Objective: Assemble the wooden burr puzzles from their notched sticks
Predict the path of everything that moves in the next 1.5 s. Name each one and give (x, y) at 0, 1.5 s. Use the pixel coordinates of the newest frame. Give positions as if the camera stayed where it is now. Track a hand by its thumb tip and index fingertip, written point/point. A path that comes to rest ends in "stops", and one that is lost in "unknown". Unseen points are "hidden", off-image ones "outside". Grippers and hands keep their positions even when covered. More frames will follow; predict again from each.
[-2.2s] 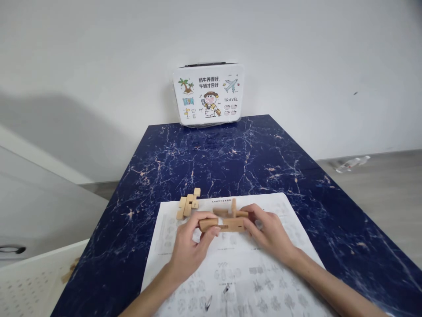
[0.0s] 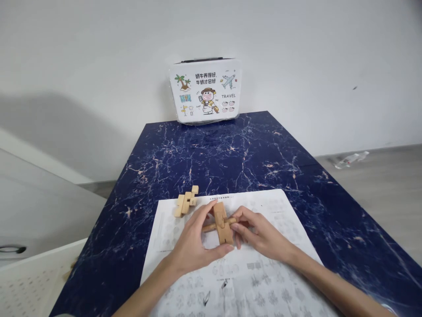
left hand: (230, 247)/(217, 202) (227, 257)/(219, 208)

